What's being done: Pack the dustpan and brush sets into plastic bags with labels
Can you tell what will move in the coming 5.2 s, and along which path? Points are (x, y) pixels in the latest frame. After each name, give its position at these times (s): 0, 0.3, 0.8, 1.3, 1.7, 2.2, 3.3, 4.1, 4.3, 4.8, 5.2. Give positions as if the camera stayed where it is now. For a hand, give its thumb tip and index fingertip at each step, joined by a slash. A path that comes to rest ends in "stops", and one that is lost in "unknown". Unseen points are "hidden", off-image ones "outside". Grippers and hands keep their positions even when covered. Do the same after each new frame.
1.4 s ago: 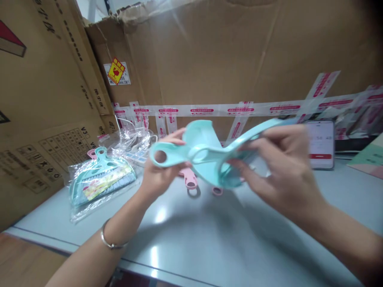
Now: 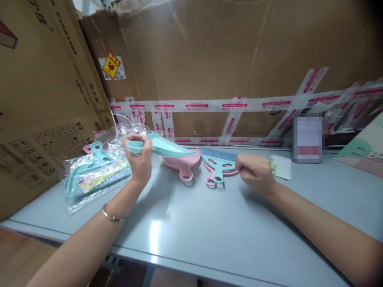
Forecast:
teal dustpan: (165, 147) (177, 177) (214, 179) (209, 193) (203, 207) (204, 199) (200, 197) (203, 192) (203, 191) (210, 197) (209, 197)
teal brush with blue bristles: (218, 162) (218, 162) (218, 162) (218, 162) (218, 162) (228, 170) (207, 204) (208, 192) (208, 190) (212, 191) (208, 191)
left hand: (150, 140)/(140, 139) (153, 125)/(158, 118) (204, 160)/(206, 155) (206, 169)/(209, 167) (199, 182)/(206, 177) (196, 177)/(203, 169) (200, 167)/(201, 167) (202, 164)/(204, 161) (200, 162)/(204, 159) (200, 163)/(204, 167) (203, 161)/(198, 170)
right hand: (247, 169)/(244, 176) (233, 161)/(229, 160) (218, 161)/(216, 161) (226, 165)/(221, 163) (228, 179)/(220, 171) (229, 171)/(225, 168) (215, 176)/(216, 178) (218, 170)/(214, 168) (218, 170)/(216, 165) (217, 169)/(209, 164) (212, 172)/(205, 163)

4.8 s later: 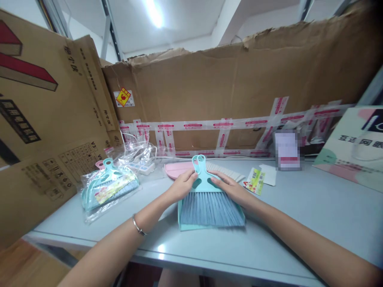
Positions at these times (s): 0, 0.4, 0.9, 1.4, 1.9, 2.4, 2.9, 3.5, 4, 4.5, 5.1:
teal dustpan: (207, 201) (206, 201) (206, 202) (210, 198) (211, 198) (205, 190) (205, 184) (205, 181) (208, 179) (208, 181) (211, 188)
teal brush with blue bristles: (207, 194) (205, 196) (205, 197) (209, 194) (210, 194) (204, 187) (204, 182) (203, 179) (207, 178) (207, 179) (209, 185)
green and yellow label card: (256, 180) (256, 180) (256, 180) (256, 180) (248, 192) (232, 215) (210, 189) (209, 181) (211, 180) (212, 182) (211, 185)
clear plastic bag: (138, 154) (138, 154) (138, 154) (138, 154) (138, 154) (138, 154) (138, 154) (138, 154) (138, 154) (141, 156) (188, 156)
left hand: (198, 173)/(201, 176) (200, 171)/(197, 179) (199, 173)/(198, 180) (201, 181)/(201, 180) (202, 181)/(201, 180) (200, 176)/(199, 174) (206, 182)/(194, 169) (202, 180)/(192, 167) (189, 168)/(185, 161) (145, 161)/(142, 157) (184, 174)/(190, 165)
right hand: (211, 177)/(205, 174) (207, 180)/(202, 174) (207, 180)/(202, 175) (232, 168)/(230, 166) unknown

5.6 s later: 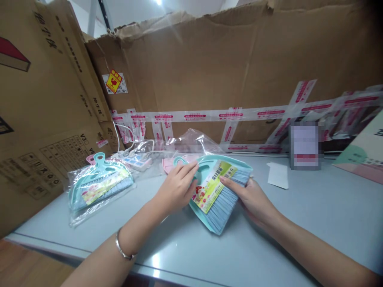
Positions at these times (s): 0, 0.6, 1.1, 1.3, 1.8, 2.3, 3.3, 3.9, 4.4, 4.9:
teal dustpan: (214, 188) (214, 183) (218, 174) (220, 172) (219, 173) (212, 174) (204, 174) (207, 163) (209, 156) (206, 157)
teal brush with blue bristles: (211, 183) (212, 177) (215, 170) (218, 169) (217, 170) (210, 171) (203, 170) (206, 162) (208, 153) (207, 155)
green and yellow label card: (214, 187) (217, 181) (222, 177) (223, 176) (222, 177) (213, 179) (203, 173) (205, 165) (208, 159) (204, 165)
clear plastic bag: (190, 149) (187, 152) (197, 145) (198, 144) (199, 152) (200, 153) (200, 165) (204, 171) (208, 170) (204, 165)
left hand: (196, 181)/(201, 168) (199, 181)/(202, 167) (202, 187)/(210, 176) (192, 180)/(200, 164) (194, 168)/(198, 170) (203, 186)/(198, 171) (185, 168)/(184, 167) (191, 171)/(187, 169) (194, 184)/(192, 161) (182, 167)/(182, 168)
right hand: (219, 176)/(218, 170) (222, 173)/(220, 165) (225, 172)/(224, 164) (228, 170)/(226, 163) (227, 171)/(228, 164) (228, 168)/(230, 169) (222, 186)/(212, 171) (219, 176)/(223, 183) (227, 169)/(230, 182) (217, 210)/(227, 155)

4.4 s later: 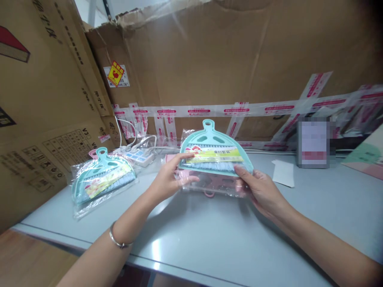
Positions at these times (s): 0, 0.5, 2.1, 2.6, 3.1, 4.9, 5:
teal dustpan: (214, 151) (211, 152) hidden hidden (342, 203) stops
teal brush with blue bristles: (212, 148) (211, 151) hidden hidden (341, 197) stops
pink dustpan: (175, 161) (175, 161) (175, 161) (175, 161) (184, 163) (200, 177) (197, 173)
green and yellow label card: (212, 155) (209, 160) hidden hidden (354, 213) stops
clear plastic bag: (212, 166) (209, 160) hidden hidden (347, 212) stops
left hand: (198, 180)/(196, 156) (185, 162)/(185, 163) (201, 177)/(201, 165) (196, 175)/(198, 172) (172, 181)/(180, 171) (181, 169)/(186, 164) (177, 164)/(181, 159)
right hand: (232, 165)/(235, 179) (221, 206)/(233, 150) unknown

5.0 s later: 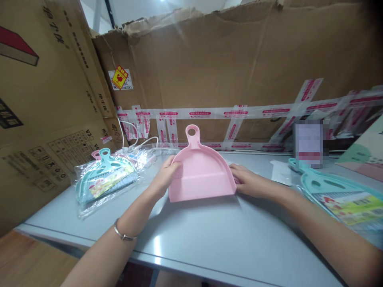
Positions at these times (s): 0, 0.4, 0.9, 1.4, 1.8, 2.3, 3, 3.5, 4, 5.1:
pink dustpan: (200, 171) (188, 158) (190, 162) (212, 183) (212, 183) (217, 193) (221, 201) (217, 195) (211, 187) (202, 165)
pink brush with white bristles: (235, 177) (227, 178) hidden (219, 171) (214, 173) (215, 182) (216, 186) (212, 186) (202, 182) (198, 160)
green label card with white back: (281, 172) (281, 172) (281, 172) (281, 172) (281, 172) (281, 172) (281, 172) (277, 171) (255, 154) (206, 168)
left hand: (181, 164)/(184, 159) (169, 154)/(171, 151) (175, 154)/(179, 150) (199, 164)/(201, 155) (204, 170)/(205, 158) (205, 171)/(210, 168) (209, 179)/(212, 181) (206, 175)/(205, 181) (201, 172)/(200, 177) (197, 165)/(191, 155)
right hand: (226, 183)/(224, 181) (243, 195)/(238, 194) (236, 162)/(238, 174) (227, 161)/(224, 165) (222, 168)/(219, 163) (217, 167)/(217, 168) (216, 170)/(224, 181) (281, 183)/(276, 178) (258, 153)/(257, 153) (218, 167)/(214, 163)

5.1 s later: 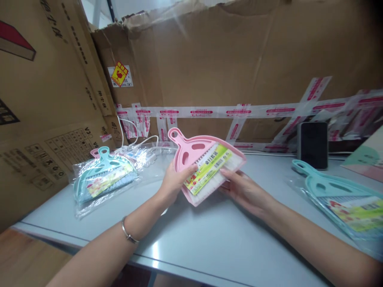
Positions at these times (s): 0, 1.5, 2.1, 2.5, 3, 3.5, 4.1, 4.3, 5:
pink dustpan: (205, 166) (201, 162) (214, 174) (217, 173) (217, 176) (215, 178) (216, 176) (218, 170) (221, 169)
pink brush with white bristles: (202, 162) (198, 159) (211, 170) (214, 170) (214, 173) (213, 175) (213, 172) (215, 167) (219, 166)
green label card with white back: (209, 169) (204, 163) (217, 176) (219, 177) (220, 176) (219, 177) (220, 176) (223, 170) (224, 173)
clear plastic bag: (153, 162) (153, 162) (153, 162) (153, 162) (156, 161) (164, 158) (205, 156) (211, 153) (219, 156)
left hand: (199, 165)/(193, 155) (197, 163)/(192, 156) (208, 171)/(202, 160) (183, 170)/(177, 159) (175, 168)/(170, 169) (175, 170)/(178, 154) (210, 187)/(218, 168) (221, 201)/(232, 180) (213, 174)/(210, 170)

